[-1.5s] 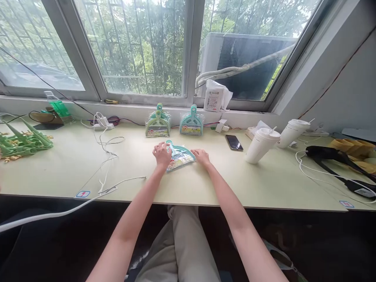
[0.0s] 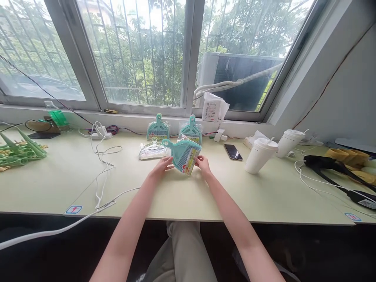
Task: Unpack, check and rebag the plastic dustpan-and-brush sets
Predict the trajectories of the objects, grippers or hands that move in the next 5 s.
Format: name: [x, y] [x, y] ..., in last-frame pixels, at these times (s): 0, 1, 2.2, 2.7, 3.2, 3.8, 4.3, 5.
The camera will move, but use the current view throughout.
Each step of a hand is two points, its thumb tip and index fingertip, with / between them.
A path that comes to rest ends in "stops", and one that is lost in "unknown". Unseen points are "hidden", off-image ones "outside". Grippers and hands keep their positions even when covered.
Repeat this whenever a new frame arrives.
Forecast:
teal plastic dustpan: [184, 155] [191, 152] [182, 162] [181, 166] [186, 169] [200, 178] [198, 177] [196, 174]
teal hand brush: [184, 154] [190, 152] [205, 156] [213, 171] [211, 169] [199, 174] [197, 173] [195, 171]
colorful paper label: [190, 161] [196, 158] [225, 157] stops
clear plastic bag: [186, 157] [145, 152] stops
left hand: [173, 157]/[177, 158] [167, 151]/[164, 147] [172, 156]/[175, 161] [167, 157]/[167, 159] [174, 164]/[172, 168] [182, 170]/[185, 162] [178, 168]/[183, 166] [178, 163]/[181, 155]
right hand: [193, 156]/[195, 157] [199, 155]/[202, 155] [209, 149]/[206, 153] [208, 161]/[212, 162] [206, 161]/[208, 155] [193, 169]/[191, 163] [191, 169]/[191, 166] [189, 166]/[190, 163]

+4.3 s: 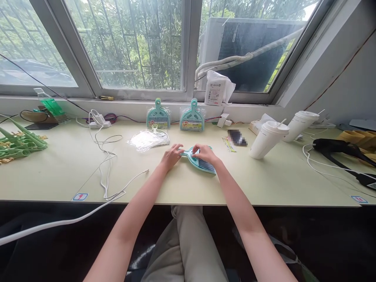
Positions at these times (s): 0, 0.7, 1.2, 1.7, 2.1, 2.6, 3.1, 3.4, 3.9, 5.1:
teal plastic dustpan: [200, 164] [198, 161] [180, 145] [176, 143] [176, 144] [179, 145] [178, 146] [178, 144] [184, 149] [181, 140]
teal hand brush: [200, 160] [198, 158] [182, 144] [177, 142] [178, 143] [180, 145] [178, 145] [179, 143] [185, 148] [181, 139]
colorful paper label: [229, 144] [229, 144] [227, 141] [202, 152] [201, 147] [186, 148] [185, 150] [198, 144] [191, 155] [188, 144]
left hand: [180, 156]/[185, 153] [180, 151]/[183, 143] [176, 146]/[176, 143] [172, 144]/[170, 142] [172, 144]/[171, 142] [176, 144]/[176, 143] [173, 144]/[174, 143] [175, 145]/[173, 143] [181, 146]/[180, 145] [182, 147]/[178, 138]
right hand: [193, 156]/[193, 153] [192, 154]/[192, 150] [218, 144]/[221, 140] [200, 144]/[201, 138] [198, 146]/[198, 146] [184, 154]/[182, 141] [186, 158]/[188, 155] [198, 144]/[194, 143] [196, 149]/[195, 151] [192, 141]/[195, 137]

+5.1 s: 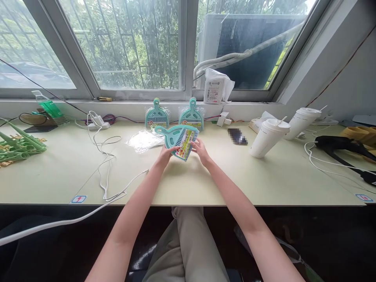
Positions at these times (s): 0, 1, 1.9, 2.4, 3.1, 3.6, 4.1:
teal plastic dustpan: [180, 140] [181, 142] [191, 138] [188, 144] [185, 146] [187, 140] [185, 138]
teal hand brush: [179, 139] [180, 140] [190, 137] [188, 142] [185, 145] [186, 139] [184, 136]
colorful paper label: [186, 143] [187, 146] [196, 142] [194, 145] [193, 147] [192, 143] [190, 143]
clear plastic bag: [143, 142] [143, 142] [167, 152] [166, 149] [156, 139] [163, 128] [176, 126]
left hand: [180, 147]/[177, 138] [179, 148]/[177, 138] [172, 152]/[177, 149] [175, 152]/[173, 148] [163, 147]/[164, 144] [167, 139]/[155, 132] [169, 140]/[166, 134]
right hand: [191, 141]/[194, 136] [187, 146]/[187, 143] [196, 144]/[195, 142] [195, 146]/[194, 145] [193, 148]/[192, 146] [191, 144]/[191, 142] [190, 143]/[190, 142]

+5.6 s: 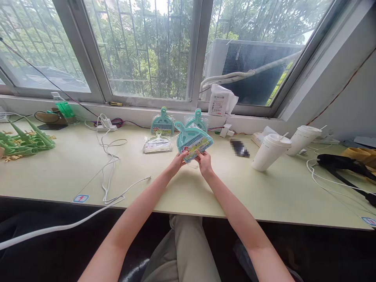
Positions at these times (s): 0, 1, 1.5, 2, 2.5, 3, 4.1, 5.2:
teal plastic dustpan: [193, 142] [184, 150] [185, 150] [188, 153] [194, 148] [203, 139] [195, 126] [197, 127]
teal hand brush: [192, 140] [185, 148] [185, 148] [189, 151] [195, 147] [204, 137] [195, 122] [197, 125]
colorful paper label: [196, 148] [187, 153] [187, 154] [191, 158] [195, 156] [201, 145] [194, 131] [195, 135]
clear plastic bag: [193, 144] [185, 152] [186, 152] [189, 155] [194, 151] [202, 140] [195, 126] [197, 128]
light green plastic dustpan: [158, 144] [158, 144] [158, 144] [158, 144] [158, 144] [158, 144] [158, 144] [187, 164]
green brush with gray bristles: [158, 143] [158, 143] [158, 143] [158, 143] [158, 143] [158, 143] [158, 143] [186, 163]
colorful paper label: [157, 148] [157, 148] [157, 148] [157, 148] [157, 148] [157, 148] [157, 148] [188, 172]
clear plastic bag: [158, 146] [158, 146] [158, 146] [158, 146] [158, 146] [158, 146] [158, 146] [187, 167]
left hand: [189, 152]/[191, 149] [176, 155]/[178, 154] [177, 156]/[178, 155] [181, 164]/[182, 161] [187, 159]/[181, 147] [190, 142]/[190, 140] [184, 137]/[180, 129] [181, 155]/[179, 148]
right hand: [196, 149]/[195, 148] [202, 149]/[201, 150] [199, 151]/[199, 151] [203, 150]/[200, 148] [205, 152]/[205, 149] [213, 147]/[213, 144] [205, 134]/[210, 127] [196, 160]/[196, 156]

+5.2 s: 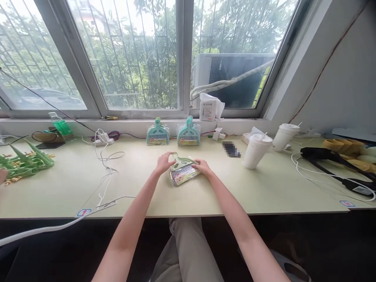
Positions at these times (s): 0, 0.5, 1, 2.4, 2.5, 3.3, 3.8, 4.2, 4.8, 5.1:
light green plastic dustpan: [184, 170] [188, 163] [185, 152] [190, 157] [189, 159] [185, 162] [184, 162] [184, 163] [185, 163] [192, 169]
green brush with gray bristles: [183, 168] [188, 162] [184, 151] [190, 156] [189, 157] [185, 163] [184, 163] [184, 163] [186, 164] [188, 169]
colorful paper label: [186, 177] [191, 168] [190, 158] [194, 161] [194, 162] [202, 156] [206, 160] [216, 163] [229, 160] [229, 160]
clear plastic bag: [184, 172] [188, 166] [186, 155] [142, 164] stops
left hand: [178, 162]/[175, 155] [181, 160]/[181, 160] [178, 157]/[176, 153] [181, 156]/[181, 154] [181, 157]/[181, 155] [175, 154]/[178, 157] [173, 154]/[176, 156] [172, 156]/[176, 157] [178, 156]/[181, 157] [183, 157]/[186, 160]
right hand: [192, 165]/[192, 162] [200, 154]/[201, 148] [196, 156]/[195, 160] [198, 157]/[198, 156] [197, 158]/[197, 159] [209, 155]/[208, 152] [211, 161]/[208, 158] [216, 158]/[214, 154] [198, 158]/[196, 156] [192, 158]/[192, 162]

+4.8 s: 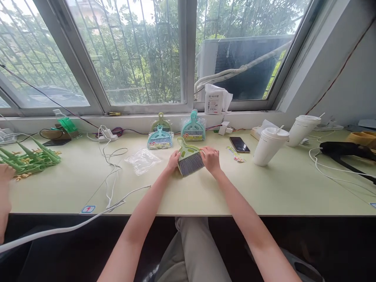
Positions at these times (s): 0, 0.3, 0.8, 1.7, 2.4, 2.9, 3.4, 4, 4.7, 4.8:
light green plastic dustpan: [189, 159] [196, 166] [186, 161] [182, 166] [207, 168] [206, 167] [206, 165] [205, 166] [183, 154] [182, 154]
green brush with gray bristles: [190, 161] [192, 166] [220, 154] [219, 167] [207, 167] [206, 164] [206, 163] [205, 164] [184, 154] [183, 154]
colorful paper label: [236, 155] [236, 155] [236, 155] [236, 155] [236, 155] [236, 155] [236, 155] [236, 155] [225, 153] [217, 153]
left hand: [181, 152]/[184, 153] [186, 154]/[190, 157] [176, 155]/[179, 155] [173, 156]/[171, 159] [187, 163]/[190, 156] [187, 163]/[191, 162] [187, 163]/[189, 166] [187, 156]/[186, 146] [178, 153]/[177, 150] [177, 154]/[175, 151]
right hand: [202, 154]/[200, 152] [196, 154]/[196, 158] [221, 144]/[217, 148] [215, 160]/[215, 157] [202, 162]/[201, 159] [200, 163]/[197, 159] [201, 163]/[199, 161] [199, 159]/[198, 155] [218, 158]/[218, 157] [215, 157]/[213, 156]

